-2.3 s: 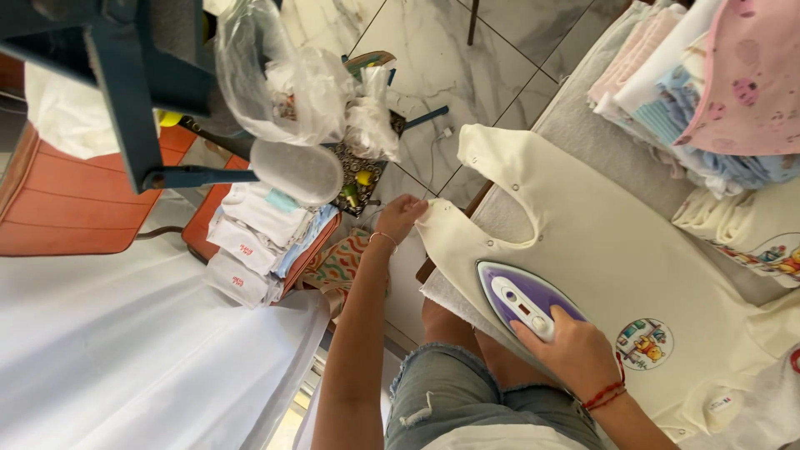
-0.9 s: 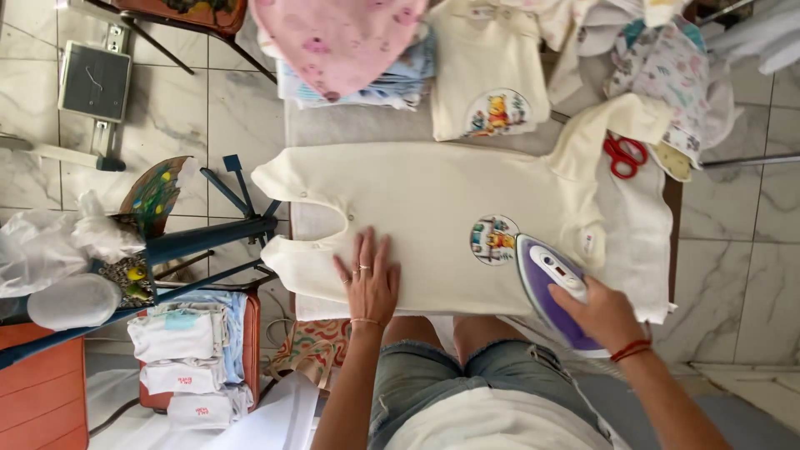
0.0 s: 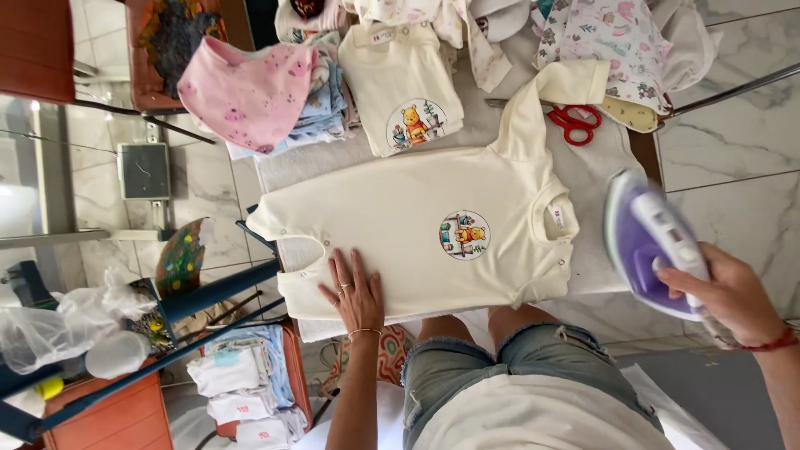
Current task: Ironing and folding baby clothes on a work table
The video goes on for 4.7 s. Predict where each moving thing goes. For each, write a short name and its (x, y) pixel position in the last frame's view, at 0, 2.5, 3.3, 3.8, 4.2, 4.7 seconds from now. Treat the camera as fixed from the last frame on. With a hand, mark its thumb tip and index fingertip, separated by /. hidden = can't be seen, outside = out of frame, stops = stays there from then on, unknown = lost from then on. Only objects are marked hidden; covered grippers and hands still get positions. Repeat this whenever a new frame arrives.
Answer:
purple and white iron: (652, 246) hidden (545, 232) stops
cream Winnie the Pooh romper: (419, 231) (423, 238) (420, 250) (412, 249) (406, 247) (404, 249)
left hand: (373, 273)/(351, 249) (173, 345)/(186, 355) (258, 342)/(263, 338) (261, 274)/(264, 261) (291, 224)/(306, 217) (248, 227)/(237, 223)

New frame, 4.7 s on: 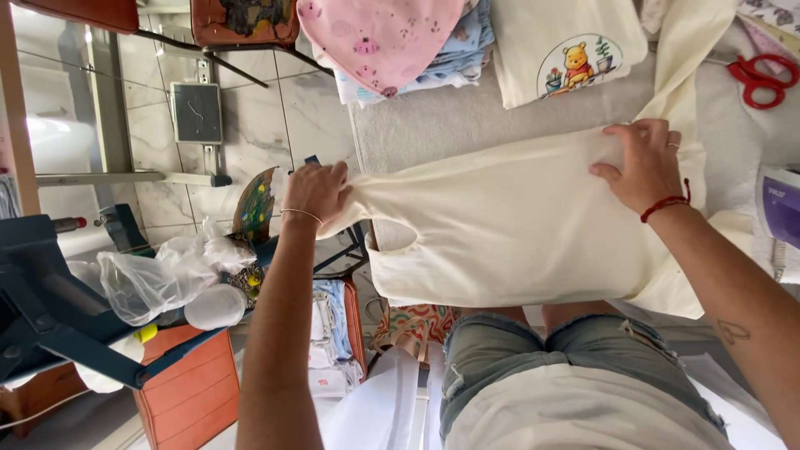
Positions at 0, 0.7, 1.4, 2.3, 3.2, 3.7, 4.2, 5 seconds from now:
cream Winnie the Pooh romper: (525, 222) (528, 220) (533, 221) (535, 222) (525, 209) (527, 206) stops
left hand: (350, 186)/(338, 180) (433, 207)/(422, 212) (451, 205)/(437, 208) (356, 274)/(361, 283) (348, 273)/(343, 272) (379, 266)/(345, 266) (542, 245)/(521, 245) (539, 258)/(523, 255)
right hand: (591, 168)/(606, 129) (674, 245)/(672, 227) (702, 256)/(745, 259) (764, 391)/(751, 379) outside (773, 236)/(767, 235) (642, 296)/(651, 266) (697, 272)/(695, 252)

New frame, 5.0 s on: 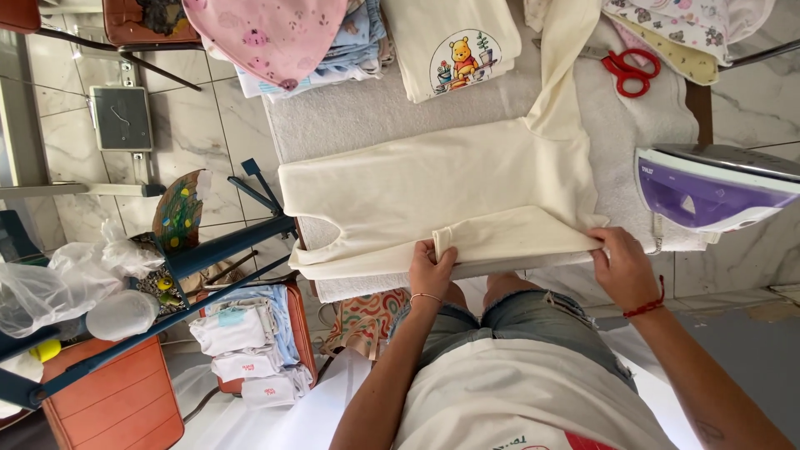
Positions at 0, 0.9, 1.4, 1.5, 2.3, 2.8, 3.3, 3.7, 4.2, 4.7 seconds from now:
cream Winnie the Pooh romper: (450, 198) (453, 197) (447, 199) (448, 203) (443, 219) (454, 216) (449, 215) stops
left hand: (455, 248)/(443, 246) (482, 298)/(493, 245) (317, 198)/(312, 179) (278, 182)/(273, 167) (259, 213)/(260, 214) (332, 196)/(342, 179) (519, 163)/(513, 154) (463, 185)/(438, 181) (457, 189)/(433, 182) (501, 197)/(476, 159)
right hand: (592, 252)/(588, 234) (519, 241)/(513, 232) (577, 194)/(568, 198) (572, 121)/(570, 131) (565, 179)/(584, 159) (567, 193)/(576, 151) (588, 191)/(570, 157) (562, 165)/(569, 172) (557, 155)/(571, 158) (590, 140)/(596, 144)

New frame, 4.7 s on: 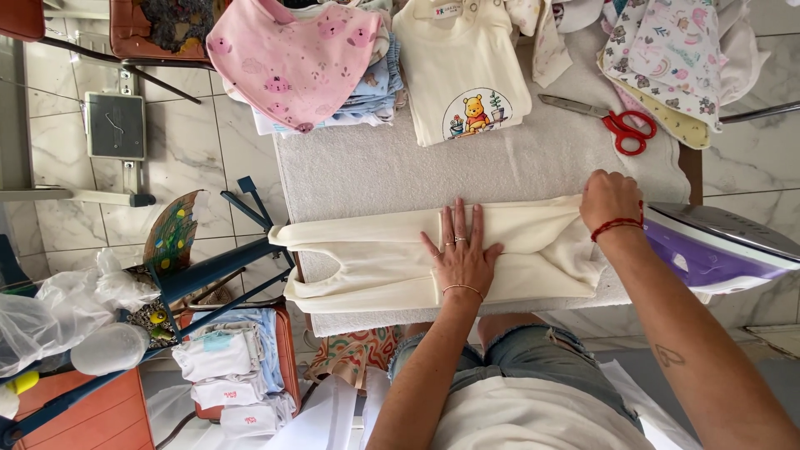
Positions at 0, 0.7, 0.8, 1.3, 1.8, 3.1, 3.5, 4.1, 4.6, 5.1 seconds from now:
cream Winnie the Pooh romper: (444, 254) (436, 257) (421, 262) (384, 266) (353, 287) (454, 270) (462, 261) (462, 263) (463, 265) (472, 263)
left hand: (501, 244)/(478, 206) (425, 258)/(382, 229) (365, 277)/(326, 258) (230, 285)/(281, 287) (274, 328)/(263, 339) (339, 310)/(340, 307) (334, 326)/(336, 317) (383, 315)/(377, 314) (362, 274)/(344, 274) (368, 260)/(355, 259)
right hand: (584, 190)/(590, 193) (510, 208)/(502, 201) (454, 210)/(442, 209) (260, 249)/(268, 234) (245, 273)/(203, 256) (425, 307)/(422, 282) (455, 309)/(446, 291) (477, 288)/(488, 284) (420, 291)/(416, 261) (442, 268)/(438, 239)

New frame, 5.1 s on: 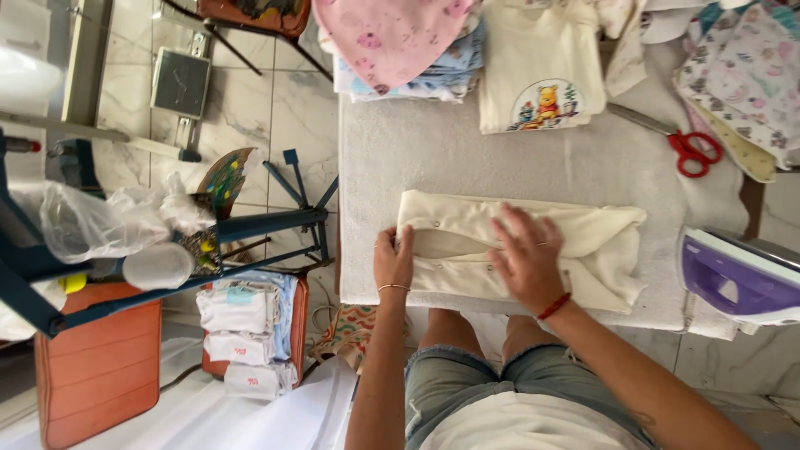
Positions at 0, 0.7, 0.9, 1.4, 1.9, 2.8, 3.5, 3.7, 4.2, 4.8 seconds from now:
cream Winnie the Pooh romper: (519, 250) (599, 263) (596, 257) (587, 258) (598, 258) (598, 30) (564, 40) (572, 24) (556, 59) (556, 59)
left hand: (414, 230)/(399, 230) (617, 297)/(625, 269) (596, 260)/(590, 227) (568, 253)/(534, 218) (614, 321)/(629, 276) outside outside (600, 7)/outside (579, 17)/outside (573, 161)/(585, 133)
right hand: (490, 247)/(492, 218) (645, 253)/(640, 252) (641, 247)/(656, 240) (607, 268)/(627, 229) (643, 242)/(606, 245) (648, 18)/outside outside/(590, 11) outside outside unknown

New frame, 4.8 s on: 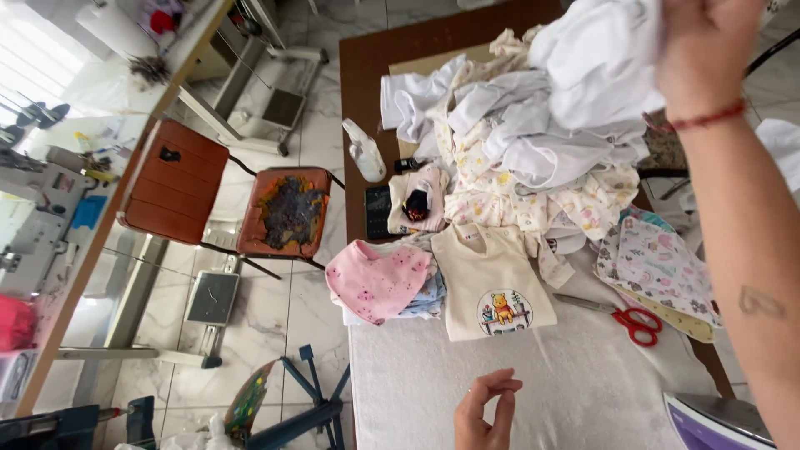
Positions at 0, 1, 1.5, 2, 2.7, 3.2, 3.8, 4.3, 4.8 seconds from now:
white baby bodysuit: (598, 60) outside outside outside outside (518, 420) (520, 410) (515, 412) (521, 419)
left hand: (508, 390)/(511, 369) (490, 447)/(536, 436) outside outside outside (455, 398)/(457, 378) outside outside outside
right hand: (654, 11)/(659, 40) outside/(576, 441) outside outside outside (582, 382)/(586, 361) outside outside/(571, 438) outside

